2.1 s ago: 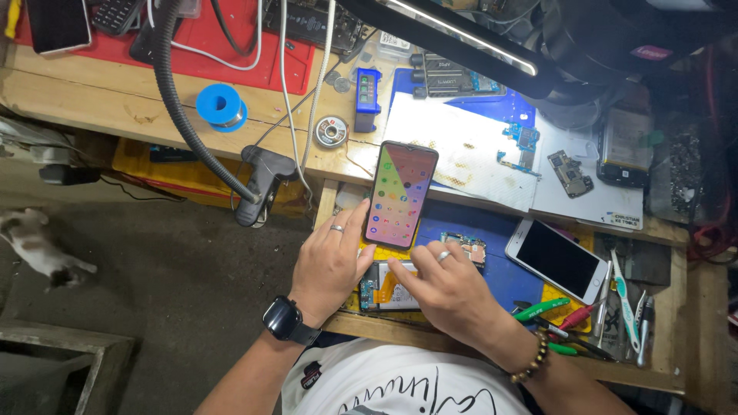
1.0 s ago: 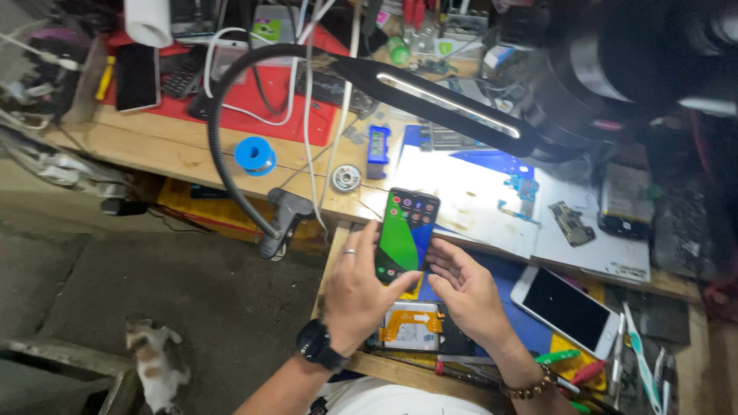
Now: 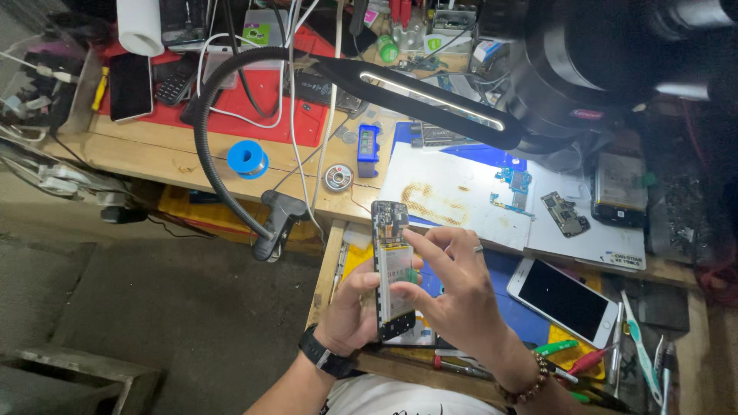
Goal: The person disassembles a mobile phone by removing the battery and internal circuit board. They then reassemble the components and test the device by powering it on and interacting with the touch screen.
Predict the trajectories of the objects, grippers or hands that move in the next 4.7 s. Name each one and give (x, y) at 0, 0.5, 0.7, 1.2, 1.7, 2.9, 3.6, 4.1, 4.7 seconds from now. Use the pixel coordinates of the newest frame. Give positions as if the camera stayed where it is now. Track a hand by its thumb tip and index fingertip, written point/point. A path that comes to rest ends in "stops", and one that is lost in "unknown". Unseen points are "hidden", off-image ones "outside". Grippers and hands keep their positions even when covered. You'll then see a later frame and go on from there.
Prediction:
smartphone with green and blue screen: (393, 270) (391, 269) (394, 275) (393, 271) (398, 256) (414, 236) (414, 106) (402, 84) (404, 81)
opened phone frame with orange flex cable: (420, 331) (420, 331) (420, 331) (420, 331) (420, 331) (420, 331) (420, 331) (420, 331) (427, 309)
left hand: (374, 272)/(409, 251) (364, 270)/(410, 257) (368, 275)/(414, 259) (367, 273)/(413, 259) (395, 278)/(407, 236) (396, 254)/(399, 231) (396, 284)/(393, 256) (393, 307)/(393, 289) (393, 303)/(392, 284)
right hand: (392, 291)/(409, 234) (395, 298)/(415, 241) (396, 303)/(415, 244) (391, 311)/(414, 242) (393, 321)/(417, 241) (425, 267)/(421, 245) (427, 131)/(429, 118) (415, 95)/(415, 94) (410, 92)/(430, 80)

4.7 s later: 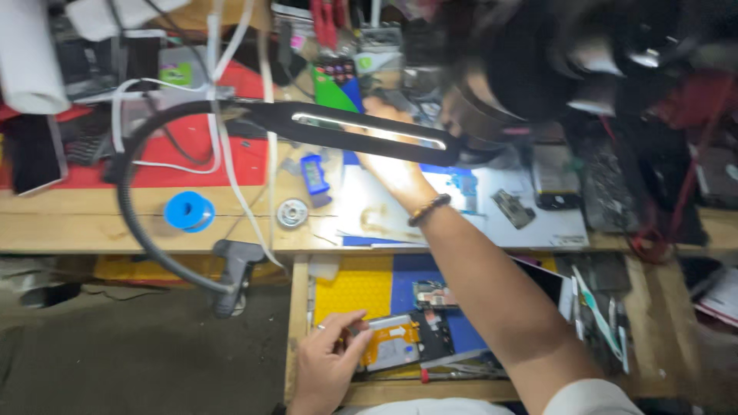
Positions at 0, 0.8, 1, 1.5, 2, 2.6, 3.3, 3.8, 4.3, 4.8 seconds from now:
blue L-shaped circuit board: (465, 193) (465, 193) (465, 193) (465, 200) (427, 238) (359, 287) stops
dark grey circuit board: (514, 209) (514, 209) (514, 209) (514, 209) (514, 209) (514, 209) (507, 219) (522, 238) (354, 304) (353, 300)
left hand: (366, 338)/(362, 319) (363, 339)/(360, 325) (366, 344)/(362, 330) (397, 373)/(383, 329) (394, 378)/(387, 317) (367, 349)/(365, 331) (355, 329)/(355, 312) (348, 322)/(343, 310) (359, 321)/(345, 295) (353, 316)/(350, 300)
right hand: (348, 123)/(366, 108) (502, 248)/(510, 233) (470, 234)/(477, 203) (468, 228)/(470, 198) (446, 259)/(443, 252) (421, 311)/(418, 282) (506, 238)/(528, 224) (521, 258)/(523, 253) (389, 316)/(374, 299) (454, 323)/(456, 292)

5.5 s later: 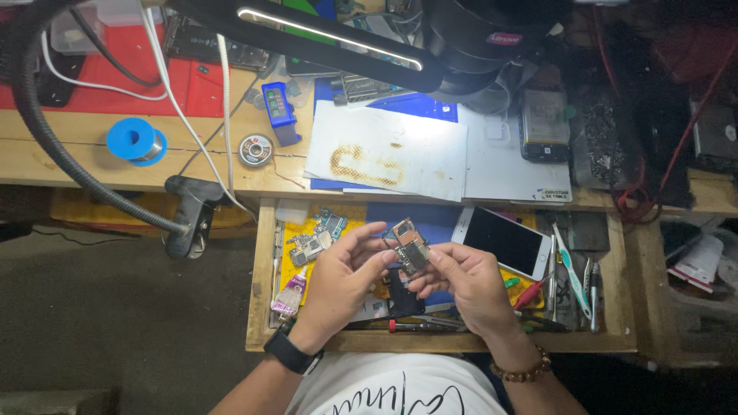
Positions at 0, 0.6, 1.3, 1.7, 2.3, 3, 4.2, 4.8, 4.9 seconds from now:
small board with copper and metal shields: (408, 246) (402, 260) (392, 242) (410, 228) (421, 139) (435, 136) (435, 136) (425, 139) (425, 141)
left hand: (386, 255)/(385, 231) (391, 253)/(396, 236) (378, 240)/(379, 216) (396, 224)/(394, 197) (402, 143)/(401, 122) (421, 159)/(421, 138) (420, 156)/(416, 141) (411, 163)/(407, 147) (411, 164)/(407, 150)
right hand: (434, 254)/(416, 257) (407, 235)/(411, 230) (515, 228)/(520, 224) (568, 241)/(572, 226) (433, 169)/(432, 151) (444, 164)/(443, 148) (446, 162)/(445, 148) (432, 167)/(435, 155) (432, 168)/(435, 156)

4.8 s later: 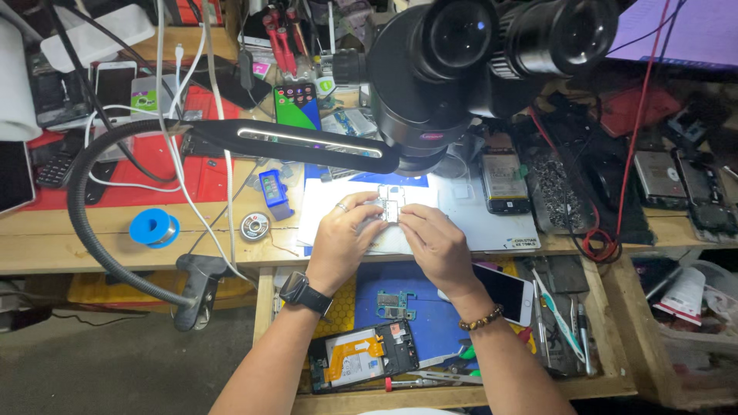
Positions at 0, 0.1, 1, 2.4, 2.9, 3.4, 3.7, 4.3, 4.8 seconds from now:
small board with copper and metal shields: (391, 204) (391, 206) (388, 207) (387, 207) (386, 207) (385, 209) (381, 210) (353, 223) (351, 219)
left hand: (384, 224)/(379, 211) (384, 225)/(380, 213) (380, 230)/(375, 218) (381, 230)/(376, 216) (379, 230)/(375, 216) (378, 230)/(373, 217) (371, 234)/(367, 220) (342, 244)/(339, 232) (335, 241)/(331, 223)
right hand: (402, 226)/(402, 216) (402, 227)/(402, 217) (399, 229)/(401, 219) (400, 230)/(402, 218) (399, 229)/(400, 219) (394, 232)/(397, 219) (395, 233)/(398, 216) (394, 230)/(399, 218) (425, 232)/(425, 221)

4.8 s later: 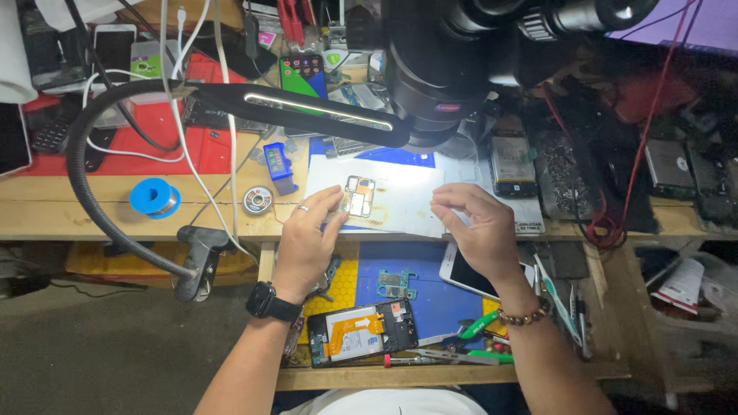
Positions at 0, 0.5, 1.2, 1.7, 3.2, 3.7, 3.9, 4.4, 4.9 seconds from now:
left hand: (343, 217)/(341, 199) (352, 297)/(353, 275) (354, 312)/(356, 295) (353, 309)/(355, 294) (353, 313)/(355, 298) (349, 316)/(350, 301) (349, 315)/(350, 300) (354, 312)/(356, 297) (355, 312)/(358, 296)
right hand: (435, 210)/(436, 200) (693, 189)/(701, 185) (599, 169)/(617, 146) (600, 173)/(613, 146) (600, 170)/(615, 147) (601, 168)/(622, 145) (602, 167)/(621, 145) (599, 170)/(616, 145) (599, 168)/(613, 144)

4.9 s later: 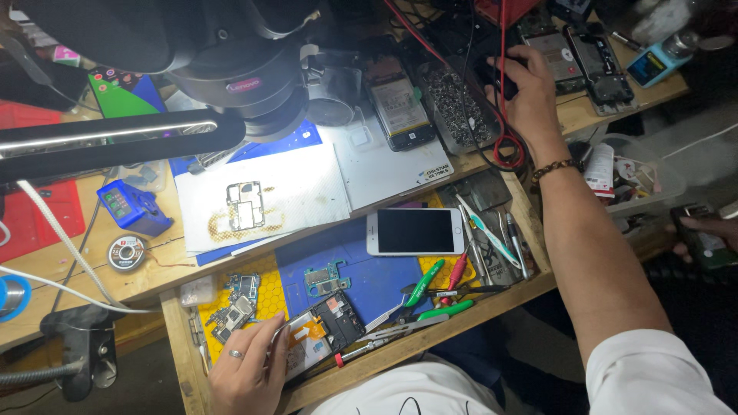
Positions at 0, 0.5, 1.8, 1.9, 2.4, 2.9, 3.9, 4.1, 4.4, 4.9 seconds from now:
left hand: (283, 330)/(279, 314) (285, 330)/(281, 314) (286, 330)/(279, 311) (287, 330)/(281, 310) (279, 281)/(269, 256) (273, 265)/(260, 241) (278, 267)/(264, 239) stops
right hand: (488, 89)/(492, 60) (491, 88)/(493, 59) (492, 87)/(495, 60) (491, 88)/(494, 61) (493, 89)/(495, 61) (497, 81)/(508, 51) (503, 79)/(511, 47) (503, 81)/(505, 52) stops

